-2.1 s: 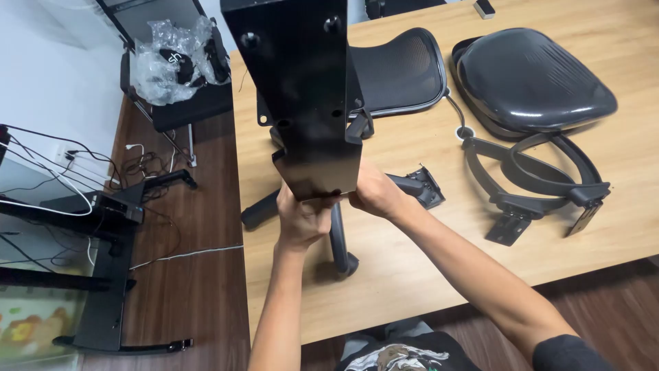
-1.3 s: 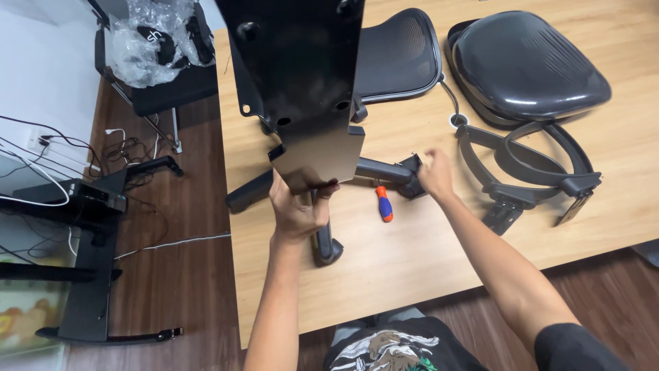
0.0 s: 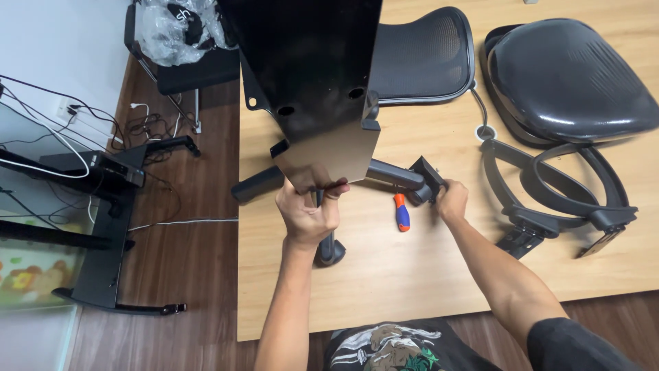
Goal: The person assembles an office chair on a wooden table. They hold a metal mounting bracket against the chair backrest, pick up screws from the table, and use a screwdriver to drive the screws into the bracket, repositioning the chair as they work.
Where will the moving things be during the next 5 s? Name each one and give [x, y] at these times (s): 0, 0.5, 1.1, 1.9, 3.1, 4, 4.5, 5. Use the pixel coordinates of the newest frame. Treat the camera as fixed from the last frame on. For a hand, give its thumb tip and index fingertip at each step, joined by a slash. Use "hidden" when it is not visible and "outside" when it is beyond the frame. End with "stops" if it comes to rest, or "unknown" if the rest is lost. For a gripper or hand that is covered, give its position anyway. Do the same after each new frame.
black wheeled chair base with metal bracket: [314, 129] [318, 125] [309, 119] [303, 127] [306, 140] [301, 128] stops
small black plastic cover plate: [427, 177] [430, 181] [424, 181] [443, 182] [449, 180] [468, 176] stops
left hand: [347, 180]/[326, 181] [350, 166]/[321, 151] [345, 156]/[309, 134] [346, 167]/[303, 142] [329, 185]/[298, 178] [373, 177]/[369, 167] [368, 184]/[363, 182] [379, 174]/[376, 163]
right hand: [443, 186]/[441, 181] [443, 187]/[444, 181] [436, 189]/[439, 182] [453, 190]/[457, 185] [454, 192]/[466, 185] [410, 175]/[406, 165] [403, 183]/[388, 178] [413, 178]/[411, 180]

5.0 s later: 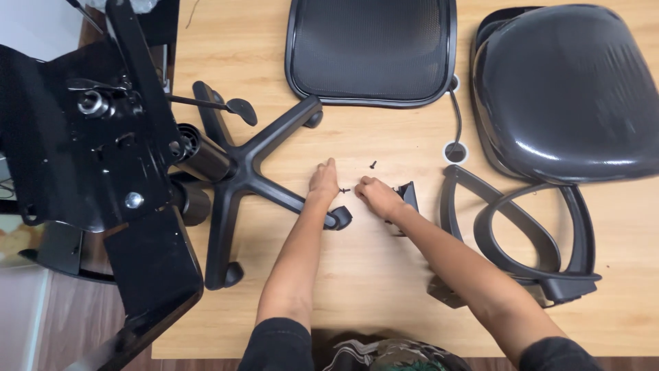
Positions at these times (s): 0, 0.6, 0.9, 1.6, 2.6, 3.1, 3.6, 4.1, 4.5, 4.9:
black mesh chair backrest: [371, 46] [371, 46] [371, 46] [376, 38] [395, 24] [404, 109] [425, 211] [522, 224] [566, 165] [354, 69]
bunch of small black screws: [347, 190] [391, 207] [375, 208] stops
left hand: [331, 179]/[331, 165] [378, 203]/[380, 195] [369, 188]/[365, 185] [354, 118]/[351, 118] [376, 50]/[363, 45] [356, 33]/[372, 36] [303, 81]/[346, 78] [278, 130]/[326, 103] [293, 149]/[336, 173] [301, 189]/[327, 138]
right hand: [360, 195]/[359, 195] [386, 178]/[384, 174] [380, 178]/[375, 170] [430, 89]/[427, 92] [485, 53]/[469, 54] outside outside/[652, 153] [432, 190]/[435, 166] [414, 121]/[421, 110] [281, 148]/[281, 101]

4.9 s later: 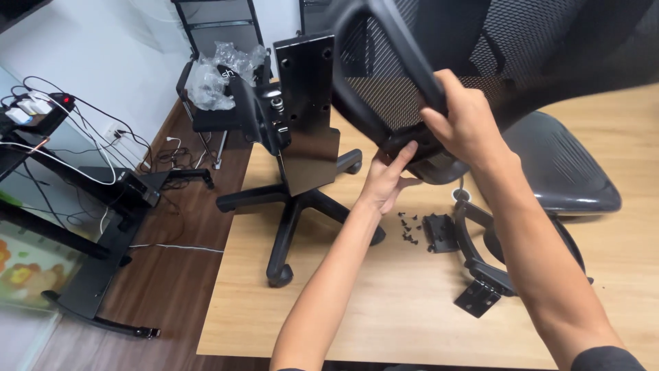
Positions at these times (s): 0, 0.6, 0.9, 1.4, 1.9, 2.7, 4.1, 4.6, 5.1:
black mesh chair backrest: [474, 62] [417, 53] [392, 36] [320, 35] [320, 49] [288, 75] [263, 157] stops
left hand: [414, 144]/[417, 134] [390, 143]/[415, 127] [412, 176]/[415, 164] [312, 117]/[297, 92] [337, 87]/[346, 99] [322, 110]/[321, 103] [319, 138]/[328, 147] [462, 207]/[459, 206] [409, 254]/[412, 247]
right hand: [422, 108]/[430, 86] [424, 141]/[444, 111] [419, 117]/[437, 82] [375, 91]/[390, 54] [371, 95]/[375, 62] [329, 104]/[326, 81] [393, 92]/[388, 88] [460, 166]/[453, 164] [429, 250]/[427, 247]

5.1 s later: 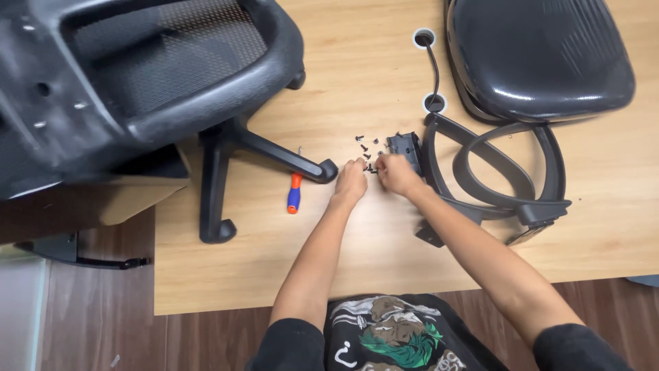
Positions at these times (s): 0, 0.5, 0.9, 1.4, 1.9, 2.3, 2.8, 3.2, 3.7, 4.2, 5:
black mesh chair backrest: [113, 72] [113, 72] [113, 72] [113, 72] [113, 72] [113, 72] [113, 72] [113, 72] [113, 72] outside outside
orange and blue screwdriver: [295, 190] [295, 190] [295, 190] [295, 190] [295, 190] [295, 190] [298, 188] [314, 199] [304, 146] [62, 65] [24, 22]
small black screw: hidden hidden [378, 172] [368, 171] [360, 161] [336, 177] [329, 197] [316, 192] [283, 179] [148, 127] [82, 89]
left hand: [361, 175]/[364, 166] [367, 176]/[364, 165] [366, 174]/[363, 169] [360, 175]/[357, 173] [354, 163]/[359, 159] [332, 175]/[338, 169] [307, 202]/[299, 204] [326, 218]/[328, 210] [284, 223]/[286, 185] [79, 30]/[109, 52] outside
right hand: [381, 169]/[380, 165] [376, 180]/[377, 174] [376, 177]/[380, 168] [370, 175]/[366, 167] [365, 164]/[360, 155] [338, 180]/[335, 172] [331, 199]/[326, 193] [310, 202]/[308, 198] [309, 166]/[296, 161] [170, 147]/[161, 121] [93, 115]/[106, 90]

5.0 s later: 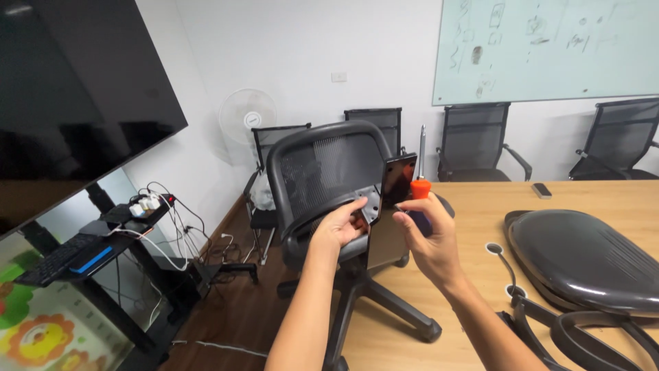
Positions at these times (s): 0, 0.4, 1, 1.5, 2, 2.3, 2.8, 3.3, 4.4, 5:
black mesh chair backrest: [335, 185] [336, 179] [335, 110] [342, 107] [343, 107] [347, 94] [350, 92] [342, 99] [331, 113] [330, 109]
orange and blue screwdriver: [420, 188] [423, 188] [438, 149] [435, 142] [441, 134] [444, 135] [451, 136] [448, 135] [447, 142] [443, 138]
small black screw: [396, 209] [399, 207] [414, 176] [413, 170] [412, 166] [407, 164] [414, 164] [413, 163] [416, 167] [411, 166]
left hand: [365, 200]/[366, 200] [374, 208]/[373, 193] [366, 157]/[370, 129] [378, 162]/[381, 128] [382, 175]/[388, 144] [379, 172]/[384, 144] [386, 175]/[390, 150] [389, 172]/[388, 151] [395, 178]/[385, 161] [394, 174]/[384, 157]
right hand: [397, 216]/[401, 211] [399, 213]/[404, 208] [409, 182]/[423, 178] [405, 177]/[420, 172] [402, 174]/[423, 163] [397, 173]/[418, 159] [406, 169]/[422, 164] [410, 170]/[420, 166] [406, 177]/[426, 168] [410, 159]/[429, 167]

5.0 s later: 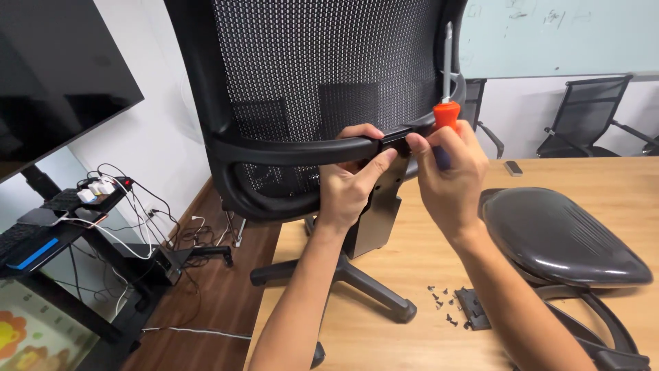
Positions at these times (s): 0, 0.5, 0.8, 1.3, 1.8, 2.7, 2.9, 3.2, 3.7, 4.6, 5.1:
black mesh chair backrest: [319, 82] [318, 73] [317, 76] [325, 64] [327, 62] [345, 72] [342, 73] [336, 76] stops
orange and blue screwdriver: [446, 114] [453, 131] [473, 184] [489, 191] [490, 176] [496, 183] [493, 182] [488, 179] [478, 188] [484, 175] [493, 171]
small black screw: [409, 144] [409, 144] [409, 144] [415, 142] [422, 141] [441, 148] [434, 146] [430, 150] [428, 148] [433, 142] [438, 141]
left hand: [391, 153]/[381, 135] [390, 152]/[381, 134] [389, 152]/[378, 134] [392, 150]/[382, 132] [391, 149]/[382, 131] [395, 143]/[385, 124] [393, 144]/[383, 127] [390, 140]/[380, 124] [390, 141]/[380, 124] [393, 141]/[383, 125] [396, 139]/[387, 124]
right hand: [408, 137]/[427, 146] [446, 152]/[440, 145] [478, 208]/[495, 183] [498, 217]/[511, 187] [522, 220]/[507, 184] [502, 207]/[509, 182] [493, 208]/[515, 178] [501, 216]/[515, 184] [489, 229]/[506, 196] [501, 195]/[505, 173] [500, 205]/[520, 176]

